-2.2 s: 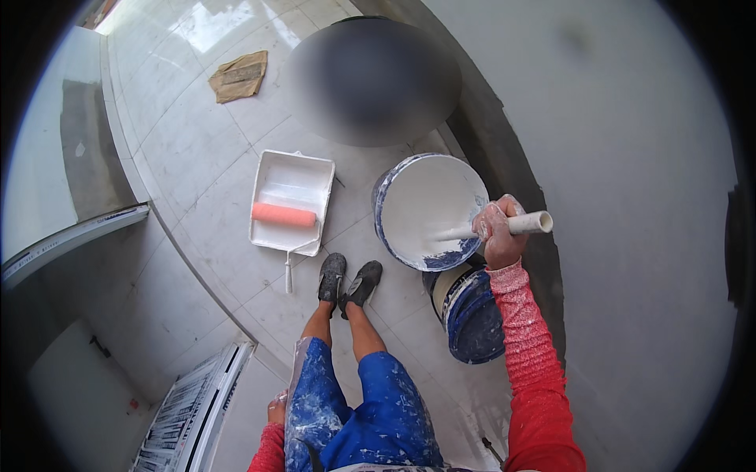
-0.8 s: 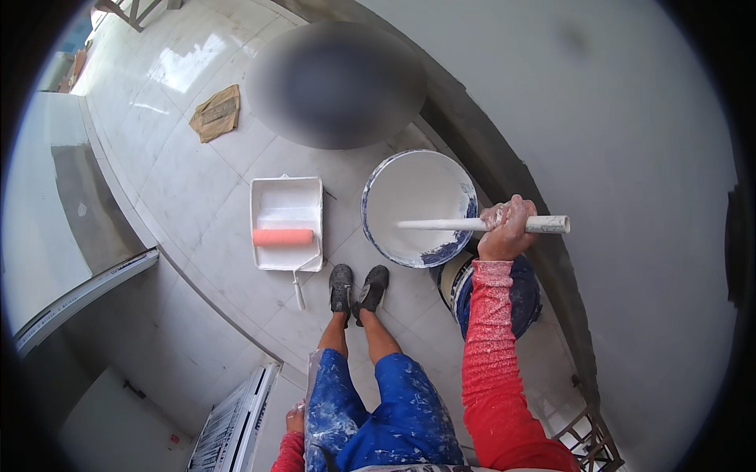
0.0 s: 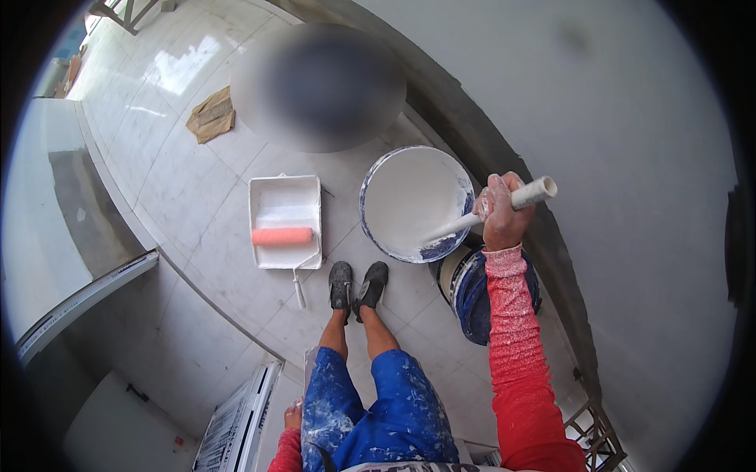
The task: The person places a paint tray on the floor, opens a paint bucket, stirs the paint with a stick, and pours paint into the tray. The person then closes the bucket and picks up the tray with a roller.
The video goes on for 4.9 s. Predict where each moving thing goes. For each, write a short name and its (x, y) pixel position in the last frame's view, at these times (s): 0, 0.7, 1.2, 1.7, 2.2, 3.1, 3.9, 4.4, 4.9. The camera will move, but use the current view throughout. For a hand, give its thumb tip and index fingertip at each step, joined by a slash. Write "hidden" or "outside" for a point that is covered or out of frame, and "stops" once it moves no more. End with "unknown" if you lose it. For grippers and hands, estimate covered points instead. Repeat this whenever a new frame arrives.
white plastic stirring pipe: (480, 215) (453, 203) (448, 214) (452, 207) (439, 214) (471, 199) (471, 199) (456, 193) (459, 209)
right hand: (493, 177)/(499, 199) (458, 166)/(469, 188) (453, 168)/(466, 190) (447, 173)/(459, 191) (440, 176)/(450, 188) (428, 189)/(443, 201) (426, 187)/(443, 199) (425, 189)/(443, 201) (417, 200)/(436, 207)

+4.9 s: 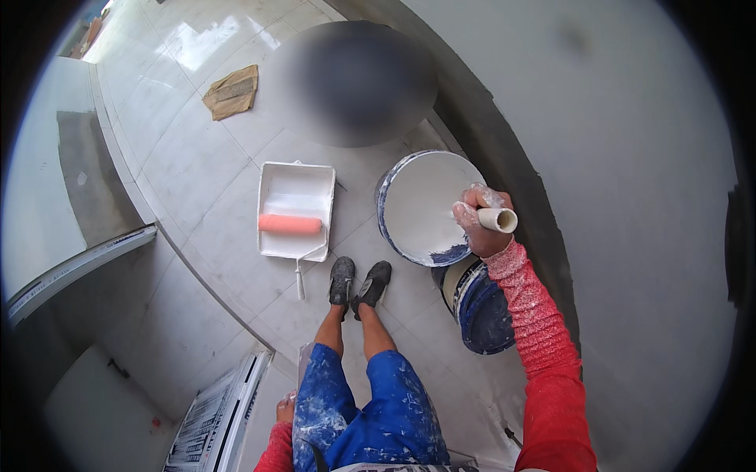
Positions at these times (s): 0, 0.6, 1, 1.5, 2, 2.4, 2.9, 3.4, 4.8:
white plastic stirring pipe: (488, 218) (469, 208) (488, 220) (486, 214) (498, 207) (507, 201) (511, 201) (508, 197) (531, 194)
right hand: (448, 204)/(465, 213) (445, 207)/(462, 214) (459, 210)/(476, 217) (478, 203)/(492, 212) (512, 181)/(521, 196) (524, 174)/(532, 192) (524, 174)/(531, 190) (528, 171)/(531, 185) (561, 176)/(563, 193)

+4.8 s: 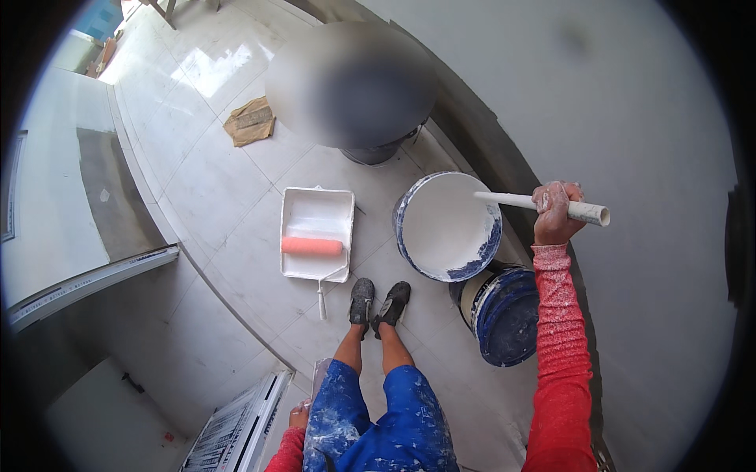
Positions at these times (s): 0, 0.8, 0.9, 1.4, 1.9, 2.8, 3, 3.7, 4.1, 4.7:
white plastic stirring pipe: (532, 203) (429, 122) (411, 112) (406, 112) (413, 102) stops
open blue bucket of white paint: (448, 227) (448, 227) (448, 227) (448, 227) (448, 227) (448, 227) (452, 228) (422, 244) (414, 254) (414, 254)
left hand: (307, 400)/(309, 399) (315, 372)/(316, 372) (311, 372)/(312, 373) (297, 348)/(300, 350) (364, 244)/(367, 252) (408, 275)/(404, 279) (427, 271)/(415, 269) (389, 276)/(376, 269) (335, 251)/(346, 257) (361, 297)/(379, 294)
right hand: (559, 185)/(562, 200) (510, 191)/(492, 184) (485, 174)/(467, 167) (454, 176)/(436, 182) (452, 305)/(444, 309) (446, 310)/(453, 291) (442, 301)/(451, 278) (403, 343)/(407, 333) (411, 357)/(414, 348) (408, 338)/(412, 321)

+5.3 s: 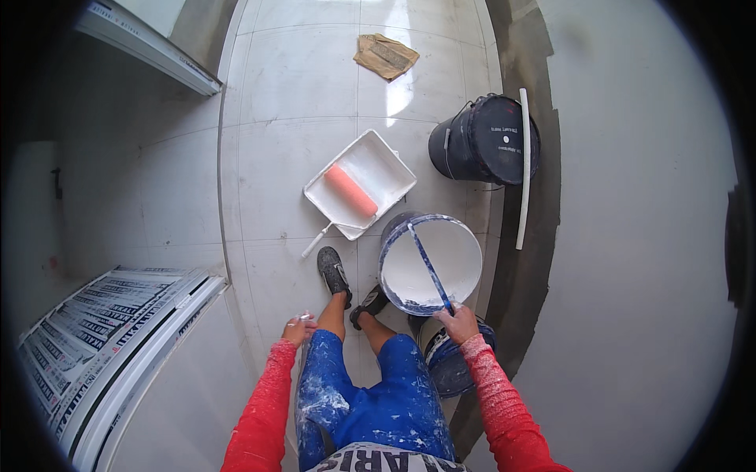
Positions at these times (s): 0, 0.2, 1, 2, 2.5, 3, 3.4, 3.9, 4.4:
open blue bucket of white paint: (430, 264) (419, 284) (374, 264) (391, 241) stops
left hand: (307, 310)/(315, 316) (292, 305)/(298, 311) (310, 310)/(317, 314) (346, 306)/(359, 312) (349, 307)/(359, 314) (351, 307)/(362, 313) (353, 308)/(365, 313) stops
right hand: (436, 315)/(445, 316) (439, 341)/(452, 343) (416, 330)/(427, 314) (419, 272)/(430, 264) (417, 262)/(429, 257) stops

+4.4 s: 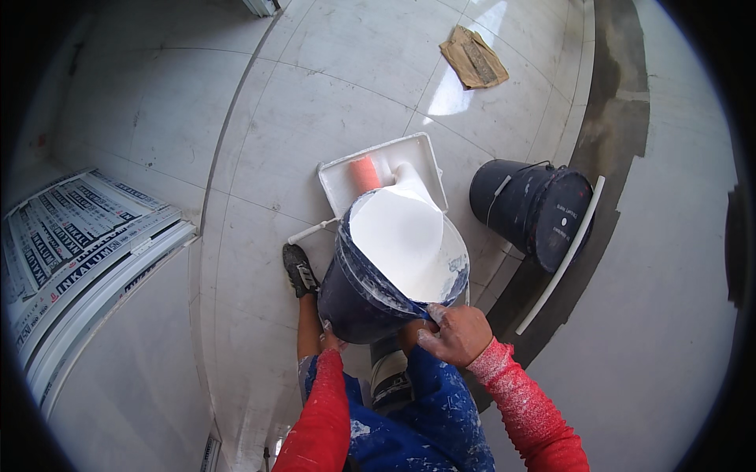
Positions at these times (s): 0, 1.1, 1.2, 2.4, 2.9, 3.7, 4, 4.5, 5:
open blue bucket of white paint: (393, 262) (392, 268) (392, 269) (372, 282) (371, 284) (362, 281) (356, 280) (360, 278) (363, 279)
left hand: (324, 318)/(336, 324) (317, 324)/(330, 327) (317, 323)/(330, 326) (319, 306)/(339, 301) (307, 273)/(303, 268) (295, 274)/(294, 262) (293, 274)/(291, 264) (291, 273)/(290, 262) (298, 270)/(295, 262)
right hand: (425, 334)/(439, 328) (405, 363)/(419, 353) (402, 366)/(416, 356) (369, 359)/(385, 357) (352, 386)/(359, 366) (354, 232)/(348, 206) (378, 229)/(379, 214) (417, 246)/(415, 237) (451, 253)/(422, 247)

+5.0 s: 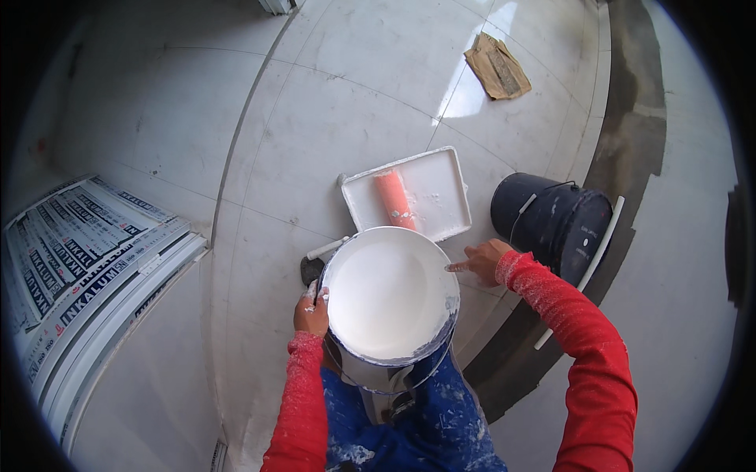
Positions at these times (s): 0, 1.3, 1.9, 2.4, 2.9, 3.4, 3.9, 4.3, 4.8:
open blue bucket of white paint: (390, 300) (392, 308) (389, 308) (391, 305) (393, 306) (391, 322) (372, 356) (404, 332) (468, 326)
left hand: (323, 292)/(318, 282) (327, 301)/(323, 292) (322, 301)/(316, 292) (323, 301)/(318, 291) (325, 300)/(321, 290) (321, 322)/(315, 310) (320, 342)/(311, 331) (346, 328)/(329, 319) (410, 324)/(399, 297)
right hand: (480, 275)/(451, 269) (481, 277)/(455, 272) (469, 283)/(446, 272) (472, 313)/(452, 292) (486, 324)/(463, 308) (442, 340)/(458, 322) (436, 365)/(431, 353) (472, 343)/(465, 331) (523, 348)/(515, 339)

